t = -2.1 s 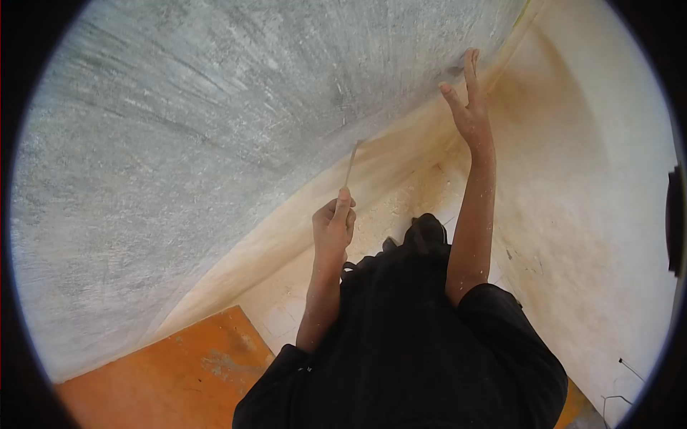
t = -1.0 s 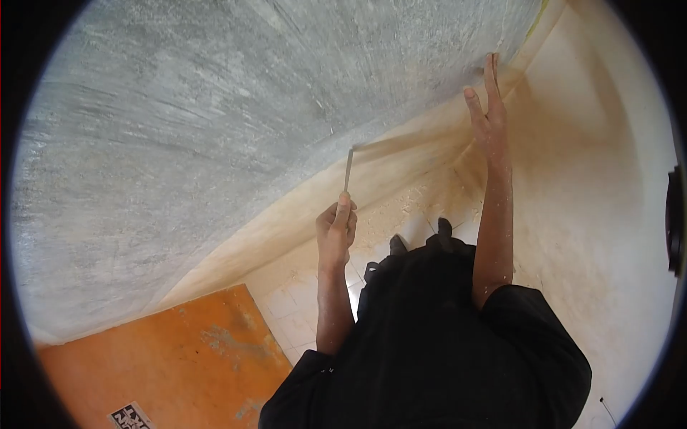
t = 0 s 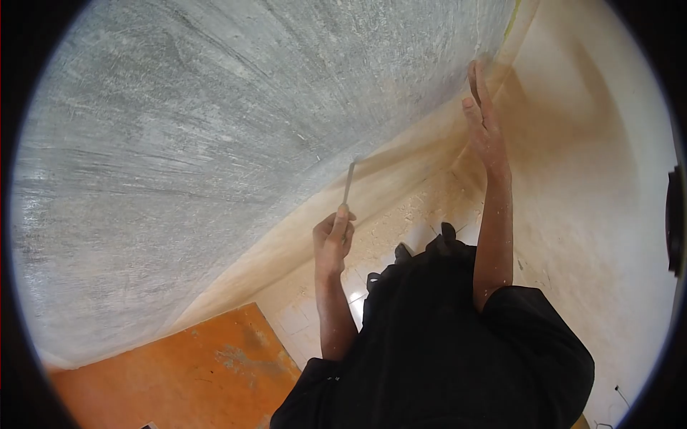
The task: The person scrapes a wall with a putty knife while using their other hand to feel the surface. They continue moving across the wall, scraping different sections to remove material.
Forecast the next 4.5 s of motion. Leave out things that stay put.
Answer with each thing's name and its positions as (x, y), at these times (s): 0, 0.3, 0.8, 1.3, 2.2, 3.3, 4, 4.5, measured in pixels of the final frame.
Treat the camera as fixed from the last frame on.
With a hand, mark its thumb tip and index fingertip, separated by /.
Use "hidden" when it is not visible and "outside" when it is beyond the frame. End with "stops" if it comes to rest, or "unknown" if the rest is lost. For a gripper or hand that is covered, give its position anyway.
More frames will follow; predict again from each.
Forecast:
putty knife with green handle: (347, 195) (393, 161) (363, 188) (363, 183) (348, 196) (342, 198) (334, 215) (302, 231)
left hand: (340, 208)/(352, 220) (389, 170)/(397, 187) (358, 197)/(370, 211) (356, 194)/(366, 208) (342, 209)/(353, 220) (338, 209)/(349, 222) (329, 226)/(342, 238) (299, 234)/(312, 249)
right hand: (461, 98)/(478, 65) (499, 89)/(498, 60) (515, 80)/(508, 53) (508, 78)/(506, 51) (484, 102)/(490, 74) (492, 74)/(499, 56) (473, 80)/(490, 62) (445, 92)/(464, 68)

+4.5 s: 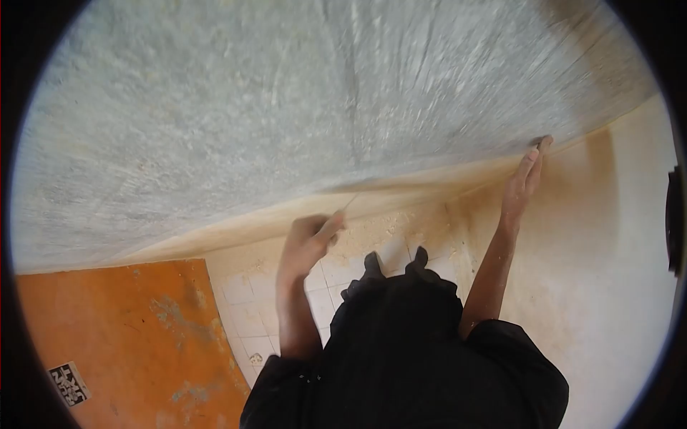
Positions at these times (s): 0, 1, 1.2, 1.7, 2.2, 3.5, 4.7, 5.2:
putty knife with green handle: (343, 211) (308, 218) (278, 227) (239, 238) (240, 235) (254, 228) (272, 232) (271, 228)
left hand: (343, 214)/(343, 234) (300, 231)/(304, 247) (276, 231)/(283, 246) (233, 247)/(242, 256) (233, 246)/(242, 252) (246, 242)/(264, 246) (266, 243)/(290, 244) (262, 241)/(289, 243)
right hand: (533, 150)/(546, 138) (487, 156)/(511, 142) (481, 164)/(498, 145) (334, 185)/(383, 155) (294, 201)/(341, 165) (296, 185)/(336, 140) (293, 195)/(328, 138) (292, 195)/(327, 139)

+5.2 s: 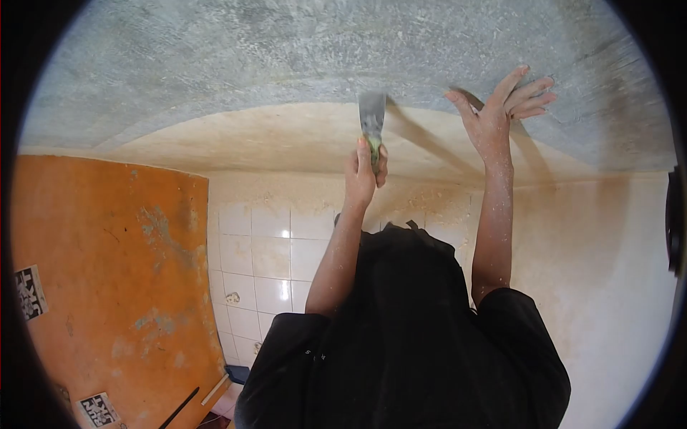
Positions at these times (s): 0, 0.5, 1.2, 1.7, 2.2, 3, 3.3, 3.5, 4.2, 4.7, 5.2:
putty knife with green handle: (372, 131) (369, 116) (370, 129) (368, 133) (372, 143) (372, 135) (372, 133) (377, 142) (370, 122) (365, 128) (337, 127)
left hand: (358, 141)/(384, 156) (352, 130)/(380, 149) (265, 97)/(241, 84) (219, 61)/(162, 68) (211, 68)/(160, 68) (207, 66)/(160, 67) (201, 67)/(159, 68) (198, 68)/(158, 67) (211, 69)/(161, 69) (206, 77)/(163, 68) (199, 92)/(156, 83)
right hand: (440, 98)/(522, 65) (443, 98)/(522, 69) (360, 146)/(355, 150) (364, 145)/(354, 160) (368, 158)/(361, 167) (371, 148)/(358, 160) (371, 149)/(358, 160) (375, 151)/(365, 162) (361, 138)/(359, 149) (356, 145)/(353, 155) (329, 141)/(329, 155)

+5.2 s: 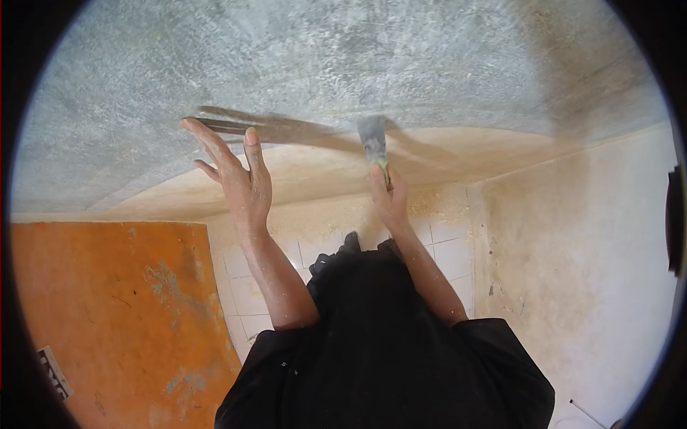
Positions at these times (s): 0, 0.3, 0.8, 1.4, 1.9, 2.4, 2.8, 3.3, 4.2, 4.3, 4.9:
putty knife with green handle: (377, 154) (374, 150) (366, 159) (377, 155) (381, 153) (396, 137) (422, 138) (418, 140) (414, 140) (411, 151) (408, 146)
right hand: (373, 169)/(372, 182) (368, 168)/(367, 178) (363, 174)/(362, 184) (373, 171)/(371, 184) (378, 168)/(373, 184) (392, 155)/(383, 173) (419, 152)/(407, 172) (414, 158)/(408, 175) (413, 155)/(403, 176) (408, 163)/(400, 183) (407, 159)/(394, 181)

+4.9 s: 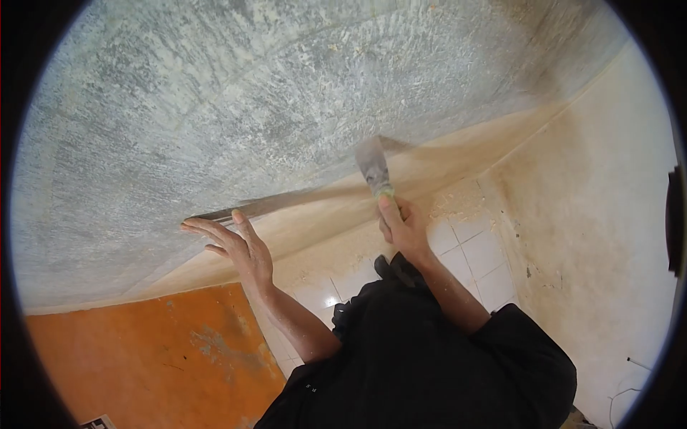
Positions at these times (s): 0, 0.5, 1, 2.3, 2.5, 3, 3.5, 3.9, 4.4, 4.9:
putty knife with green handle: (380, 183) (404, 175) (432, 154) (430, 125) (430, 124) (429, 120) (430, 115) (430, 97) (456, 106) (439, 97)
right hand: (381, 197)/(378, 219) (408, 188)/(403, 207) (436, 174)/(433, 196) (433, 155)/(430, 163) (432, 152)/(432, 158) (430, 144)/(428, 155) (431, 140)/(433, 151) (430, 125)/(430, 131) (455, 134)/(448, 157) (436, 133)/(435, 148)

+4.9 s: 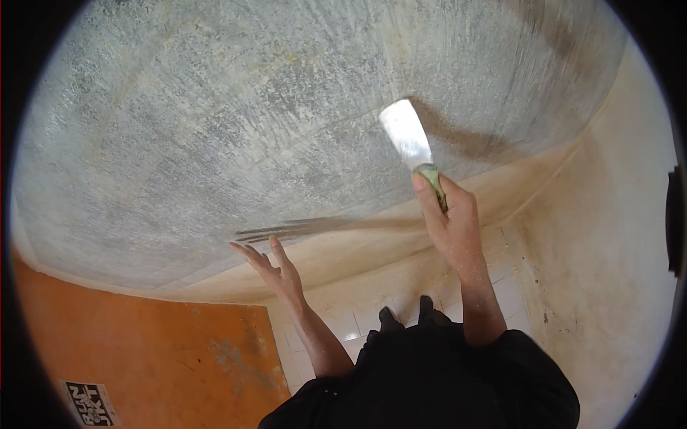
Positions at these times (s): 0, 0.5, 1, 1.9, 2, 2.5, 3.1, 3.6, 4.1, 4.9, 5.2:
putty knife with green handle: (419, 159) (392, 171) (399, 169) (406, 174) (407, 174) (362, 196) (336, 186) (341, 181) (353, 122) (358, 109) (344, 113)
left hand: (271, 241)/(233, 244) (259, 242)/(225, 244) stops
right hand: (413, 185)/(418, 195) (384, 193)/(394, 200) (390, 189)/(406, 196) (399, 195)/(407, 200) (400, 193)/(405, 198) (361, 211)/(351, 236) (347, 198)/(307, 223) (350, 189)/(327, 223) (346, 157)/(354, 183) (349, 139)/(367, 163) (336, 141)/(360, 163)

